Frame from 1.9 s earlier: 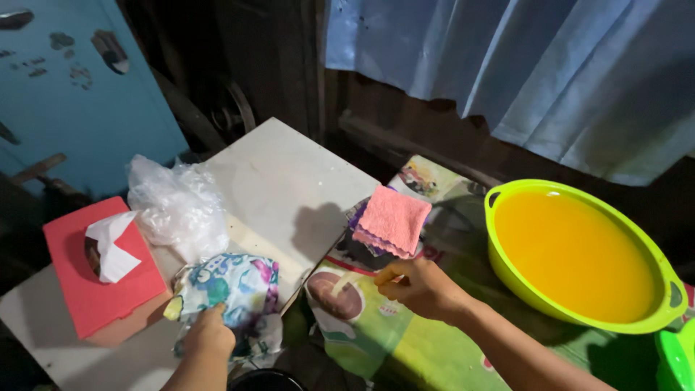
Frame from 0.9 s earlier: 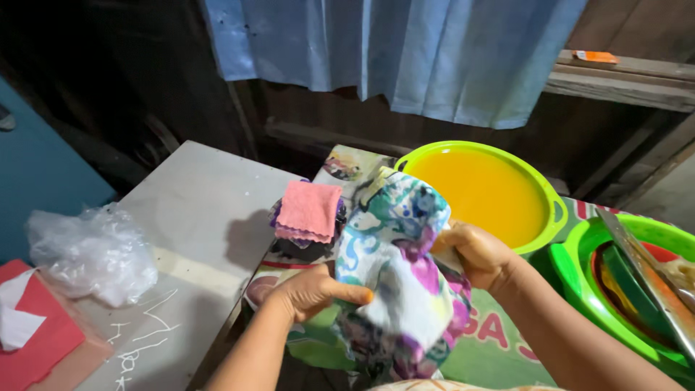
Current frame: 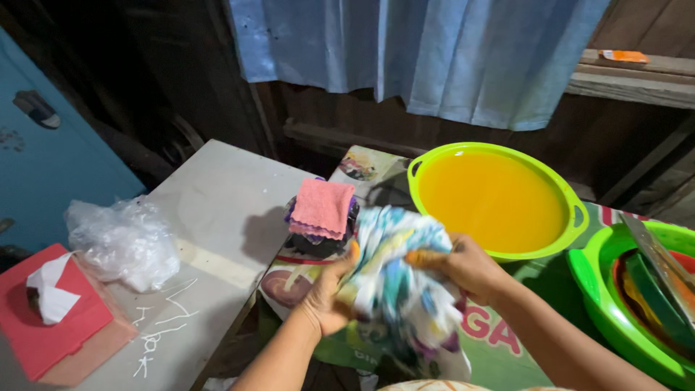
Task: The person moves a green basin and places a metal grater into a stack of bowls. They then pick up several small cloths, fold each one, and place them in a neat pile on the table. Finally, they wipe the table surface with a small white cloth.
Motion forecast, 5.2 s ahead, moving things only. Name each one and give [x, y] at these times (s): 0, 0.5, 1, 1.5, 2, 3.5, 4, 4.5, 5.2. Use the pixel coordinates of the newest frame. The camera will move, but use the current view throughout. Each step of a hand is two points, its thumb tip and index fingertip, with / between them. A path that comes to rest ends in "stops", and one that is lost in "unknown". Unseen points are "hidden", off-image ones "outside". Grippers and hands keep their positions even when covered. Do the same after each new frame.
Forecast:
floral patterned cloth: [400, 280] [333, 257] [207, 260] [204, 277] stops
white tissue: [51, 289] [51, 289] [51, 289] [52, 272] [173, 231] [419, 257] [446, 256] [427, 246] [379, 291]
left hand: [357, 250]/[386, 262] [332, 259]/[333, 253] [193, 264]/[193, 265] [127, 278]/[88, 280] [202, 218]/[202, 206] [322, 309]/[313, 279] [317, 308]/[320, 278] stops
right hand: [411, 261]/[410, 261] [345, 320]/[329, 282] [299, 307]/[288, 294] [284, 297]/[277, 288] [275, 247]/[267, 249] [408, 292]/[395, 275] [434, 266]/[435, 261] [412, 251]/[411, 248] [362, 314]/[353, 306]

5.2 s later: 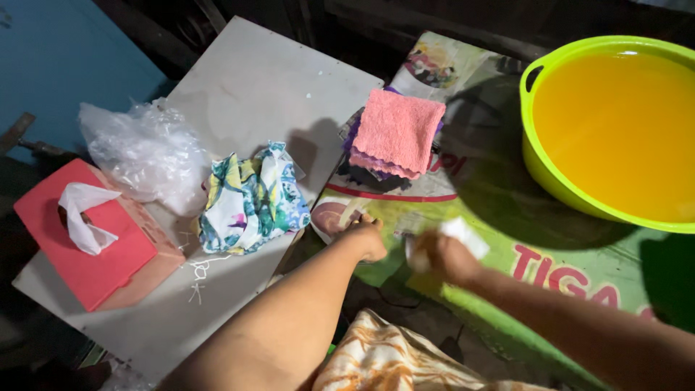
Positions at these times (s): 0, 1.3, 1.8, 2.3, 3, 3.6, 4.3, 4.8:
white tissue: [451, 241] [605, 245] [581, 281] [542, 316] [549, 290] [592, 317] [673, 370] outside
left hand: [369, 254]/[376, 218] [407, 264]/[406, 240] [438, 288]/[456, 246] [439, 287]/[458, 247] [438, 289]/[453, 247] [430, 285]/[442, 243] [498, 323]/[484, 295] [499, 328]/[499, 285]
right hand: [425, 263]/[415, 253] [607, 261]/[603, 258] [588, 299]/[586, 295] [567, 335]/[556, 322] [563, 303]/[557, 299] [612, 340]/[607, 333] outside/[694, 386] outside

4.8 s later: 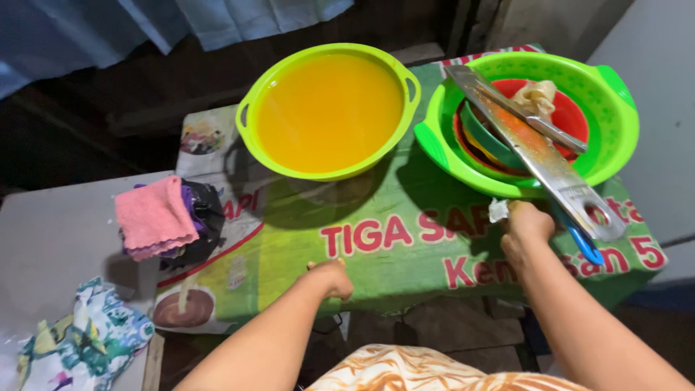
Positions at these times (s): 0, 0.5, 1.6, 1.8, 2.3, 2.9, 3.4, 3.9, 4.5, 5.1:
white tissue: [500, 211] [523, 177] hidden hidden [482, 175] [570, 215] [412, 184] [334, 288] [343, 231] [290, 250]
green basin with stacked bowls and grater: [528, 126] [538, 99] [488, 110] stops
left hand: [346, 298]/[339, 264] [340, 282]/[334, 260] [348, 276]/[343, 232] [347, 277]/[341, 236] [331, 271]/[336, 238] [319, 291]/[313, 256] [310, 298]/[299, 262] [308, 274]/[295, 257] [337, 256]/[330, 251] [288, 241]/[298, 239]
right hand: [516, 203]/[524, 202] [523, 168]/[526, 169] [400, 154]/[401, 151] [376, 204]/[375, 197] [480, 181]/[480, 183] [542, 204]/[540, 210] [419, 201]/[417, 193] [337, 289]/[328, 284] [368, 199]/[365, 199] [293, 262]/[289, 246]

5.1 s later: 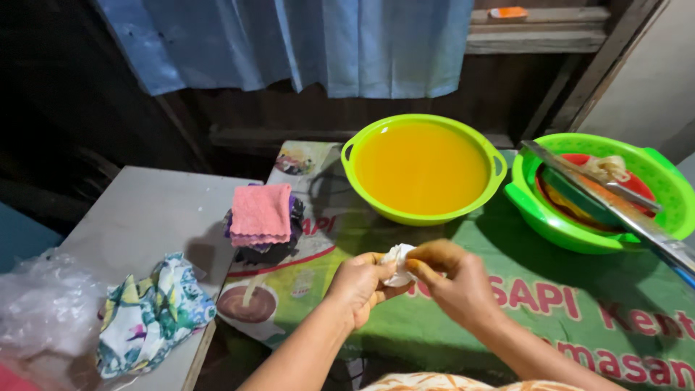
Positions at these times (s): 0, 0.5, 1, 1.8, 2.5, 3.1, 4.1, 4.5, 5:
white tissue: [397, 265] [324, 273] [400, 258] [491, 267] [604, 329] [566, 275] [448, 337] [557, 306] [470, 298]
left hand: [396, 257]/[401, 259] [307, 301]/[305, 294] [297, 306]/[293, 297] [329, 292]/[324, 281] [407, 286]/[404, 277] [475, 286]/[462, 272] [455, 282]/[437, 264] [454, 266]/[433, 243] [439, 248]/[424, 233]
right hand: [405, 274]/[400, 260] [330, 270]/[323, 263] [410, 257]/[409, 258] [494, 273]/[496, 275] [616, 337]/[617, 324] [555, 283]/[556, 287] [465, 333]/[459, 326] [558, 318]/[552, 308] [483, 259]/[470, 251]

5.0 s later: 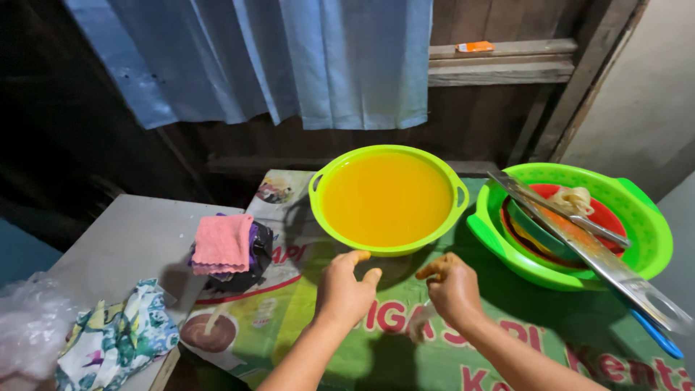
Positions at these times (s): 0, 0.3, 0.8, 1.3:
left hand: [376, 272]/[364, 255] [317, 260]/[323, 234] [266, 233]/[241, 189] [272, 220]/[245, 173]
right hand: [435, 283]/[421, 274] [382, 269]/[375, 234] [304, 212]/[324, 162] [296, 212]/[316, 167]

